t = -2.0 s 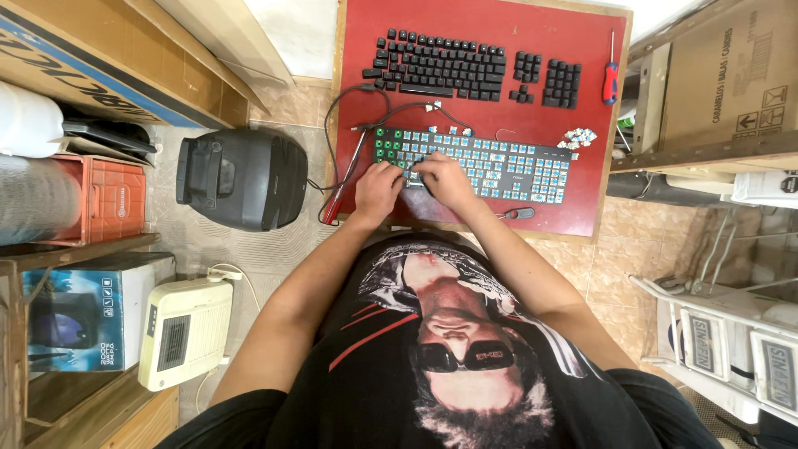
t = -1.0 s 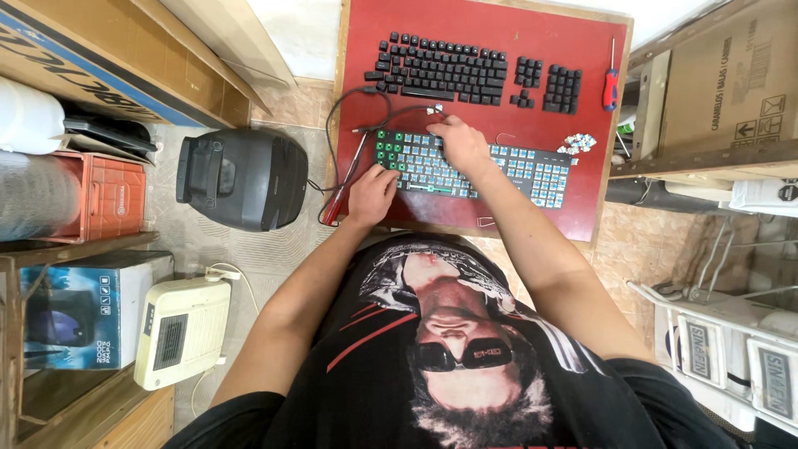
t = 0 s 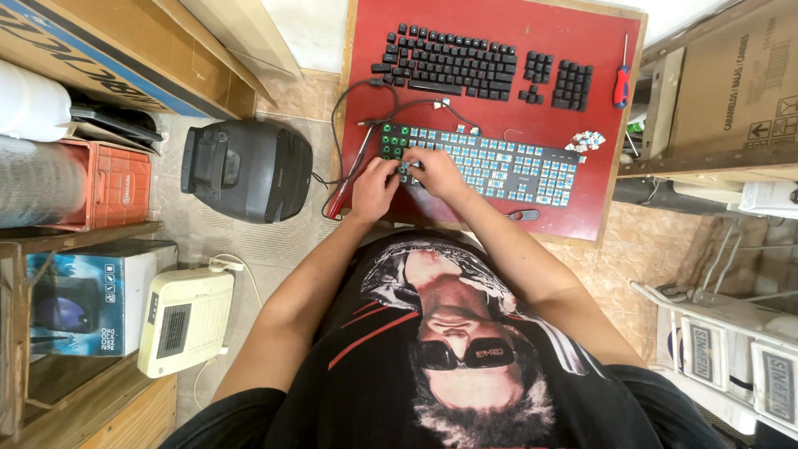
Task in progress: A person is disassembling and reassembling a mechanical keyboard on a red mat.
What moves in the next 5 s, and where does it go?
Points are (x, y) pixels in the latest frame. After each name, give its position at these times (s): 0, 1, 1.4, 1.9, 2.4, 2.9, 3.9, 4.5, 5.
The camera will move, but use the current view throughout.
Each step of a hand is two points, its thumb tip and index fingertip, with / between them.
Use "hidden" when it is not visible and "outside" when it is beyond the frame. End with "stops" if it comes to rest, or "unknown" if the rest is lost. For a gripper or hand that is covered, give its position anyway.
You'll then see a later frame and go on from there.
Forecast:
white and blue key switch: (460, 127) (460, 127) (460, 127) (473, 133) (468, 132) (463, 131) (454, 132) (423, 151) (408, 160)
left hand: (400, 177)/(399, 166) (404, 175)/(396, 171) (401, 176)/(400, 172) (400, 177)/(397, 174) (397, 176)/(395, 172) (400, 175)/(398, 172) (402, 174)/(400, 171) (399, 155)/(404, 149) (405, 164)/(407, 154)
right hand: (408, 169)/(401, 157) (408, 166)/(403, 167) (442, 152)/(433, 145) (481, 131)/(473, 125) (456, 134)/(450, 132) (458, 137)/(456, 129) (455, 137)/(453, 126) (421, 157)/(425, 147) (408, 165)/(406, 155)

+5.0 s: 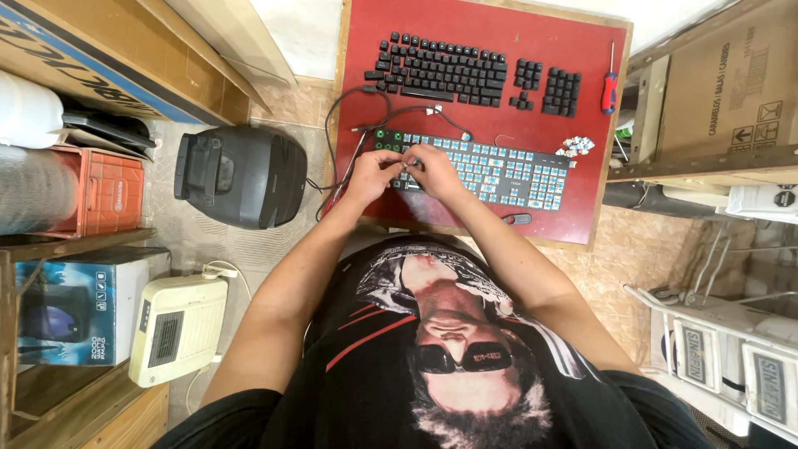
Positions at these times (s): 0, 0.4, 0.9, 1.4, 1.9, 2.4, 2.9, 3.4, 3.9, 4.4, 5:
white and blue key switch: (466, 136) (466, 136) (466, 136) (466, 136) (464, 135) (467, 138) (470, 141) (456, 146) (423, 154) hidden hidden
left hand: (403, 167)/(405, 158) (399, 167)/(405, 158) (397, 169)/(402, 159) (402, 173)/(400, 164) (399, 170)/(401, 164) (396, 170)/(394, 168) (398, 172)/(399, 168) (399, 170)/(400, 168) (423, 164)/(420, 153) (398, 150)/(396, 144) (400, 139)/(400, 132)
right hand: (406, 169)/(404, 159) (407, 167)/(403, 158) (406, 165)/(401, 158) (409, 165)/(401, 163) (471, 135)/(463, 131) (462, 138)/(458, 138) (458, 139)/(456, 134) (457, 153)/(457, 140) (439, 159)/(437, 142) (431, 163)/(421, 151) (453, 166)/(443, 160)

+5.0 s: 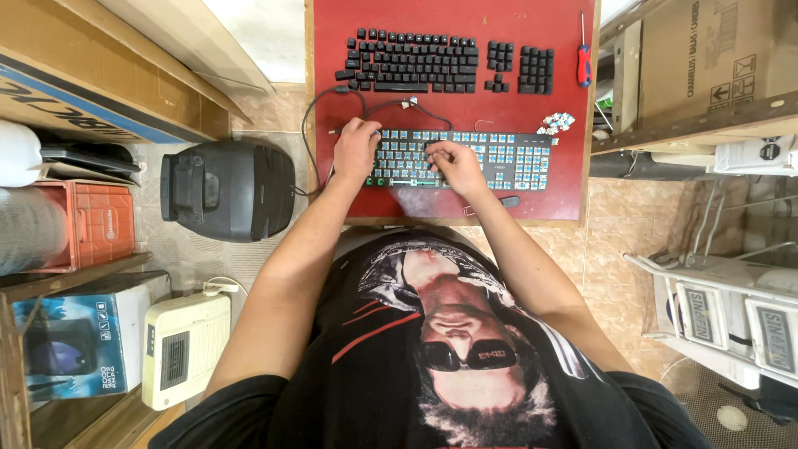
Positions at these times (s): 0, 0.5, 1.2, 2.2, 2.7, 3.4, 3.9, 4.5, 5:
white and blue key switch: (405, 105) (405, 105) (408, 104) (410, 113) (413, 110) (391, 152) hidden hidden hidden
white and blue key switch: (413, 100) (413, 100) hidden hidden hidden hidden hidden hidden (431, 152)
left hand: (379, 135)/(379, 128) (380, 135)/(378, 134) (372, 153)/(376, 139) (356, 169)/(362, 164) (359, 167)/(363, 161) (387, 156)/(385, 148) (374, 145)/(377, 137) stops
right hand: (435, 156)/(425, 151) (440, 153)/(428, 149) (428, 110)/(411, 101) (414, 113)/(411, 109) (412, 117)/(409, 109) (397, 155)/(386, 144) (411, 154)/(405, 145) (421, 154)/(416, 144) (426, 157)/(422, 146)

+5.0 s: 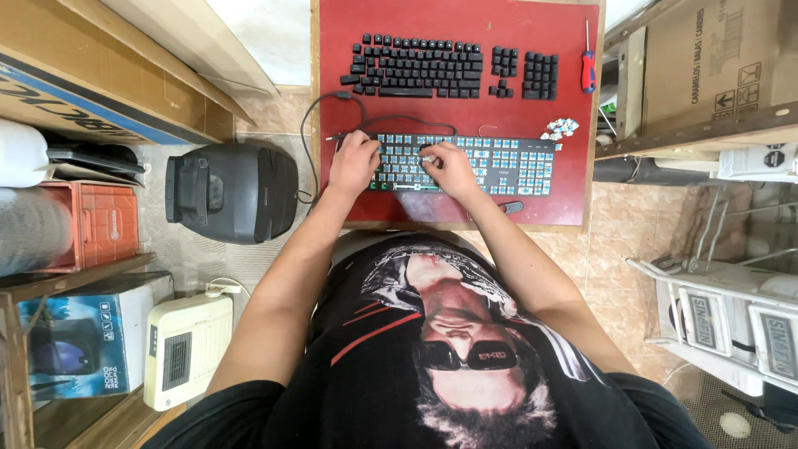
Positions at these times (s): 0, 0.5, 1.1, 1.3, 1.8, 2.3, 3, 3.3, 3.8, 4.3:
left hand: (376, 151)/(376, 146) (378, 148)/(381, 143) (384, 149)/(382, 147) (384, 151)/(381, 150) (372, 154)/(380, 147) (398, 157)/(399, 152) (370, 161)/(370, 155) (369, 156)/(369, 150) stops
right hand: (424, 164)/(420, 153) (427, 164)/(423, 152) (427, 167)/(424, 152) (426, 166)/(423, 150) (426, 166)/(424, 151) (419, 167)/(417, 152) (416, 161)/(409, 149) (421, 160)/(414, 150) (508, 133)/(501, 127) (544, 124)/(552, 125)

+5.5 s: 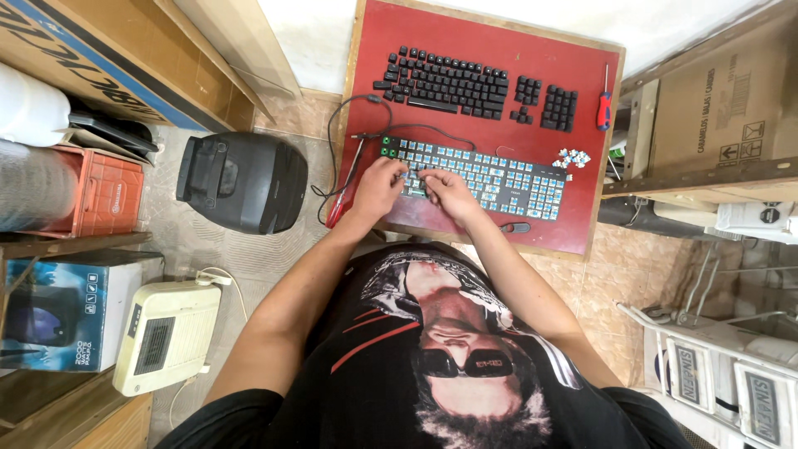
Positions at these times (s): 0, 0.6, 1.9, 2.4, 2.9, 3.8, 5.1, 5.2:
white and blue key switch: hidden hidden (564, 167) (549, 168) (420, 167) hidden hidden hidden
left hand: (404, 180)/(407, 170) (392, 174)/(395, 164) (383, 165)/(384, 160) (373, 159)/(375, 154) (420, 174)/(422, 157) (387, 154)/(390, 148) stops
right hand: (428, 177)/(418, 174) (448, 186)/(438, 184) (569, 170)/(568, 163) (550, 170)/(551, 163) (423, 171)/(418, 159) (449, 171)/(443, 164) (556, 155)/(559, 156) (554, 155)/(558, 156)

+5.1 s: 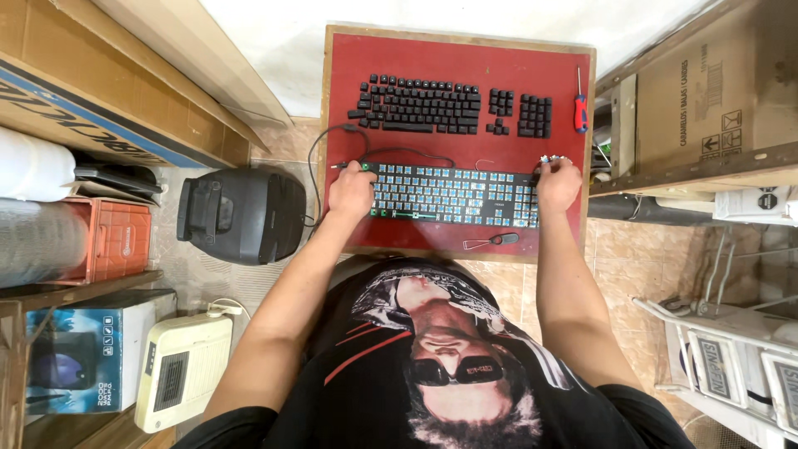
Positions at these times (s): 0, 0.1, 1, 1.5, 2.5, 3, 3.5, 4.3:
white and blue key switch: hidden (551, 164) (487, 160) (418, 175) hidden hidden hidden hidden
white and blue key switch: hidden hidden hidden hidden hidden hidden (572, 170) (414, 200)
left hand: (369, 184)/(375, 182) (370, 181)/(377, 179) (407, 180)/(413, 168) (423, 179)/(419, 167) (369, 164)/(372, 161) (367, 160)/(370, 159) (367, 158)/(366, 159) (410, 201)/(413, 189)
right hand: (544, 165)/(548, 166) (542, 164)/(546, 165) (488, 162)/(496, 147) (420, 182)/(415, 171) (476, 184)/(470, 173) (567, 176)/(566, 170) (565, 164)/(569, 167) (418, 204)/(413, 194)

